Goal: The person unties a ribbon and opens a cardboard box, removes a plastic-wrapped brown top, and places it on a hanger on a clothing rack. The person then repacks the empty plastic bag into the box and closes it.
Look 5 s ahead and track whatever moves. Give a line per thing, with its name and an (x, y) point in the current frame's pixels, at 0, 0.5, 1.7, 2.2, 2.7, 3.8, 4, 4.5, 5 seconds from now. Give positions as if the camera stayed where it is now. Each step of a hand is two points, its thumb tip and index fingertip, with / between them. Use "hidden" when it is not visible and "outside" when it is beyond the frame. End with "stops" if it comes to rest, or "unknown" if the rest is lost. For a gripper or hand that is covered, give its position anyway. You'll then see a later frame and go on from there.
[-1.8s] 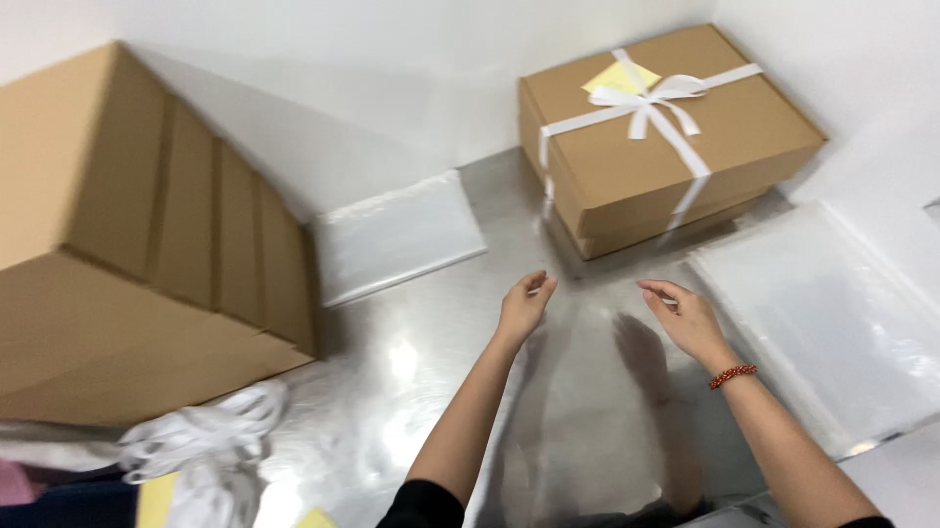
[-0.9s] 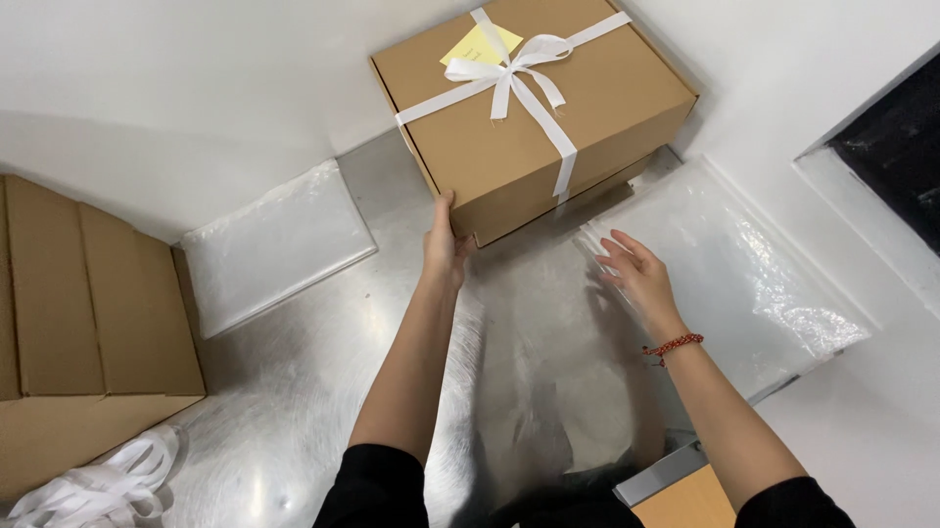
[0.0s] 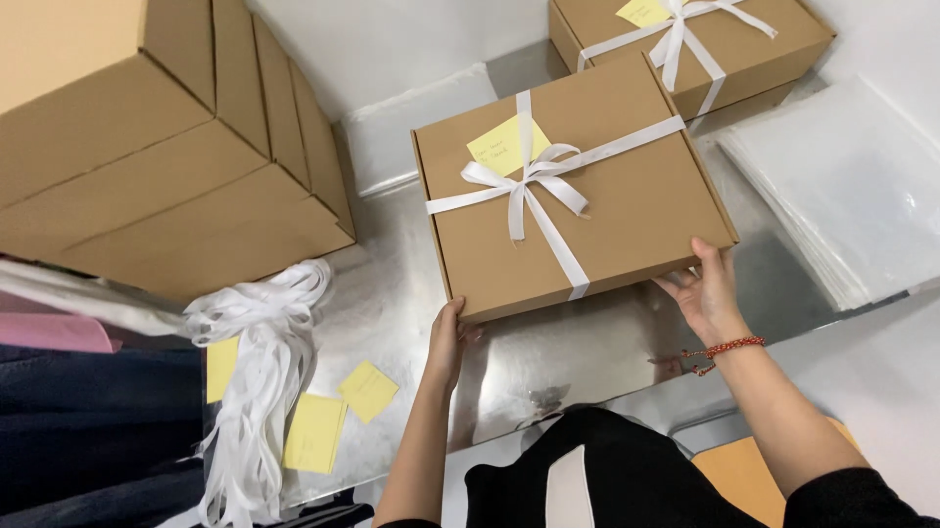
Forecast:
brown cardboard box: (567, 191) (537, 265) (527, 256) stops
white ribbon: (529, 173) (529, 173) (493, 254) (491, 253) (484, 257) stops
yellow sticky note: (508, 145) (508, 145) (472, 218) (465, 220) (376, 271) (310, 424) stops
left hand: (464, 293)/(464, 297) (437, 317)/(414, 312) (462, 237)/(436, 212) (453, 231)/(431, 221) (363, 295)/(338, 290) (334, 454)/(322, 449) (396, 359)/(395, 350) (481, 284)/(473, 289) (407, 317)/(406, 325)
right hand: (692, 235)/(707, 231) (651, 296)/(669, 288) (491, 185)/(488, 174) (481, 197)/(474, 180) (421, 239)/(417, 213) (344, 379)/(338, 367) (452, 274)/(445, 267) (514, 260)/(520, 259) (613, 223)/(607, 226)

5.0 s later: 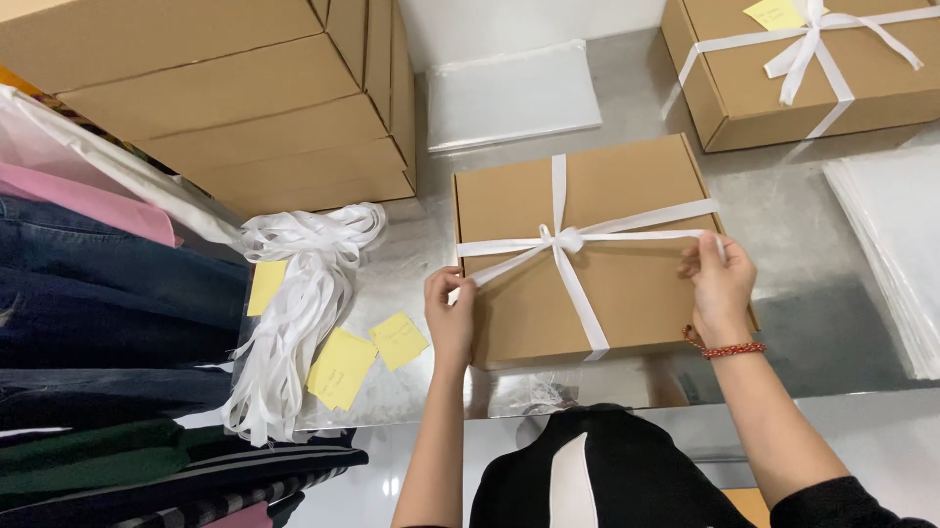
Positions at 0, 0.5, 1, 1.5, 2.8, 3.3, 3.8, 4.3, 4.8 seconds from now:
white ribbon: (558, 239) (579, 234) (575, 258) (631, 287) (599, 231) (584, 216) (573, 160) (561, 228) (611, 214)
left hand: (469, 285)/(466, 292) (401, 320)/(397, 321) (499, 379)/(503, 370) (675, 500)/(670, 474) (586, 283)/(587, 264) (544, 187)/(544, 177) (525, 95)/(541, 87) (498, 102)/(479, 92) (604, 238)/(606, 217)
right hand: (707, 237)/(698, 239) (727, 272)/(802, 258) (576, 367)/(587, 354) outside (659, 285)/(649, 269) (570, 201)/(581, 184) (550, 137)/(562, 118) (653, 82)/(664, 57) (703, 218)/(727, 188)

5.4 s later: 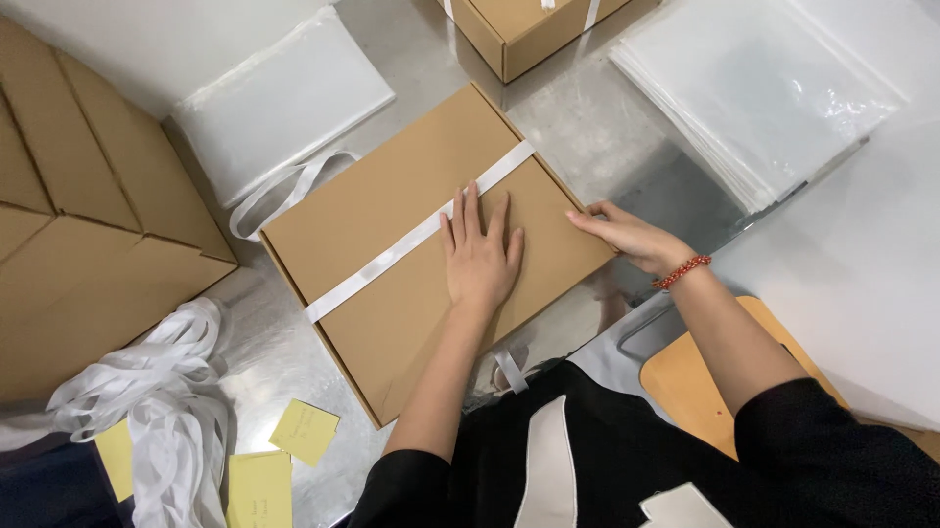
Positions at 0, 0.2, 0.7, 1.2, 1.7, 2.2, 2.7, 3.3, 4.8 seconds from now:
brown cardboard box: (438, 249) (447, 250) (456, 239) (597, 209) (598, 163) (562, 225) (618, 339) outside outside
white ribbon: (426, 230) (423, 229) (376, 206) (388, 211) (505, 310) (536, 430) outside outside outside
left hand: (519, 231)/(506, 199) (528, 219)/(512, 187) (488, 85)/(472, 72) (348, 155)/(338, 158) (450, 284)/(452, 285) (515, 409)/(534, 435) outside outside outside
right hand: (566, 209)/(579, 218) (564, 209)/(570, 206) (595, 238)/(590, 201) (770, 234)/(736, 210) (768, 194)/(742, 178) (679, 208)/(671, 209) (673, 278)/(666, 257) outside outside

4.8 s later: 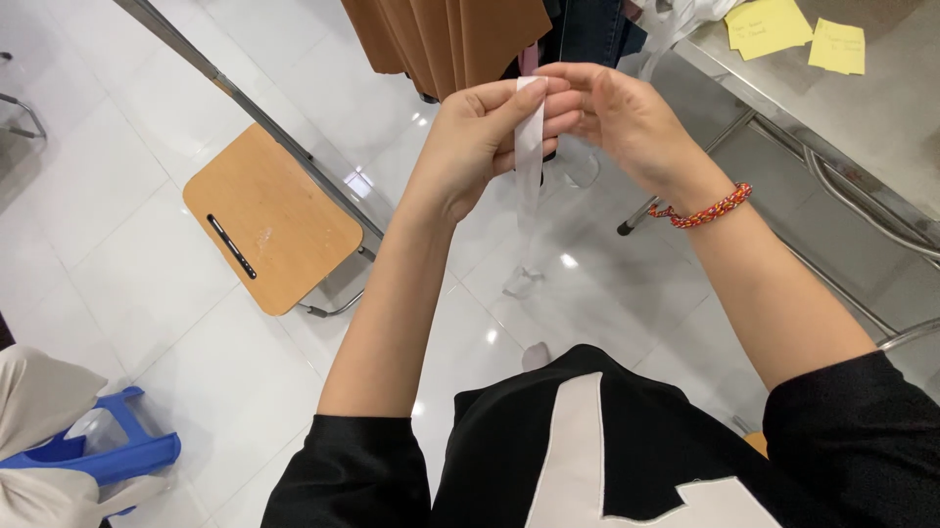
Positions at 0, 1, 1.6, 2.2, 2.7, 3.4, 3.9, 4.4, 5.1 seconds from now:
white ribbon: (529, 147) (549, 121) (490, 158) (495, 168) (571, 154) (584, 100) (552, 195) (532, 161) (569, 135)
left hand: (544, 84)/(566, 91) (492, 109)/(577, 127) (457, 76)/(480, 44) (391, 108)/(420, 92) (495, 139)/(570, 150) (577, 214)/(593, 213) (557, 210)/(568, 221) (566, 113)/(581, 107) (562, 59)/(601, 116)
right hand: (598, 79)/(541, 76) (578, 55)/(527, 20) (520, 189)/(495, 201) (562, 200)/(545, 213) (575, 114)/(544, 95) outside (611, 134)/(608, 136) (560, 180)/(532, 203) (546, 134)/(537, 141)

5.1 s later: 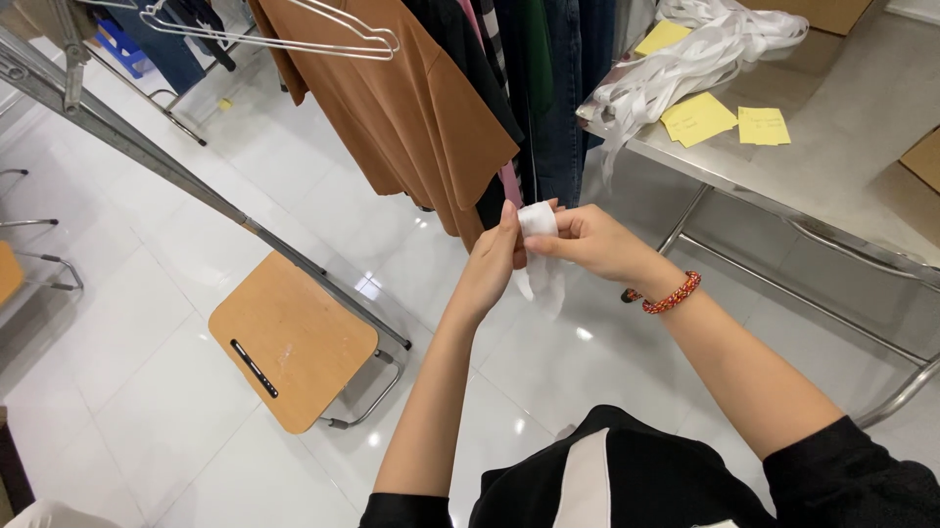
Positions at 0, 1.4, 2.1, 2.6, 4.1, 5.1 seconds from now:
brown cardboard box: (924, 158) (924, 158) (924, 158) (924, 158) outside outside
white ribbon: (539, 242) (595, 205) (660, 81) stops
left hand: (519, 193)/(562, 224) (600, 272)/(575, 291) (627, 104)/(617, 107) (628, 76)/(629, 65) (907, 131)/(925, 132) (925, 124)/(919, 117)
right hand: (521, 243)/(516, 248) (616, 104)/(596, 119) outside/(720, 1) (732, 0)/(721, 19) outside outside

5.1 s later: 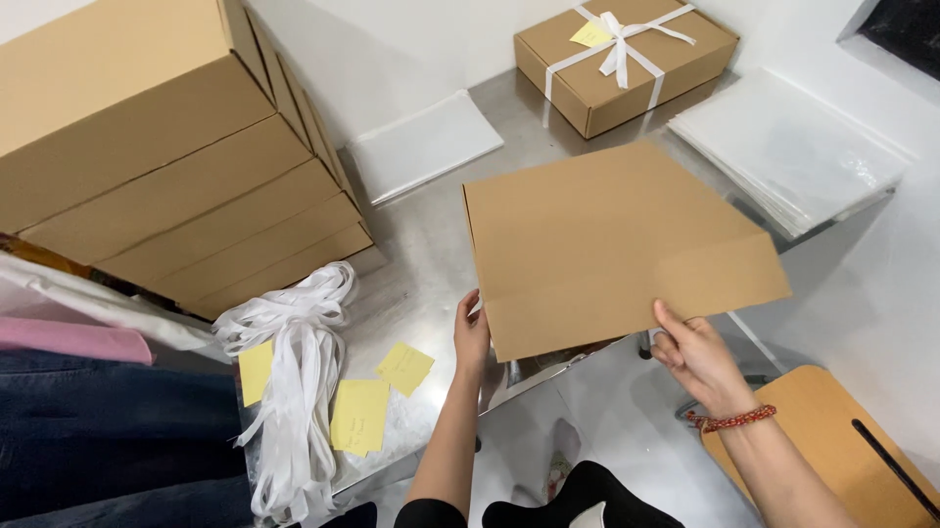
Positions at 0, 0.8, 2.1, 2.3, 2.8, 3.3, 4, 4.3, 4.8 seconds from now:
brown cardboard box: (617, 252) (510, 235) (498, 245) stops
clear plastic bag with brown top: hidden (504, 280) (504, 280) (501, 262) (492, 229) (561, 290) (574, 352) (571, 350) (568, 346)
left hand: (488, 304)/(477, 293) (454, 408)/(434, 368) (449, 362)/(438, 361) (440, 339)/(427, 339) (417, 272)/(391, 264) (453, 334)/(434, 320) (534, 499)/(536, 510) (537, 494)/(541, 514) (527, 498)/(544, 519)
right hand: (655, 302)/(659, 326) (461, 99)/(469, 111) (594, 264)/(560, 232) (586, 228)/(563, 195) (581, 150)/(567, 146) (652, 200)/(627, 186) (656, 443)/(635, 435) (553, 516)/(549, 518) (579, 467)/(583, 487)

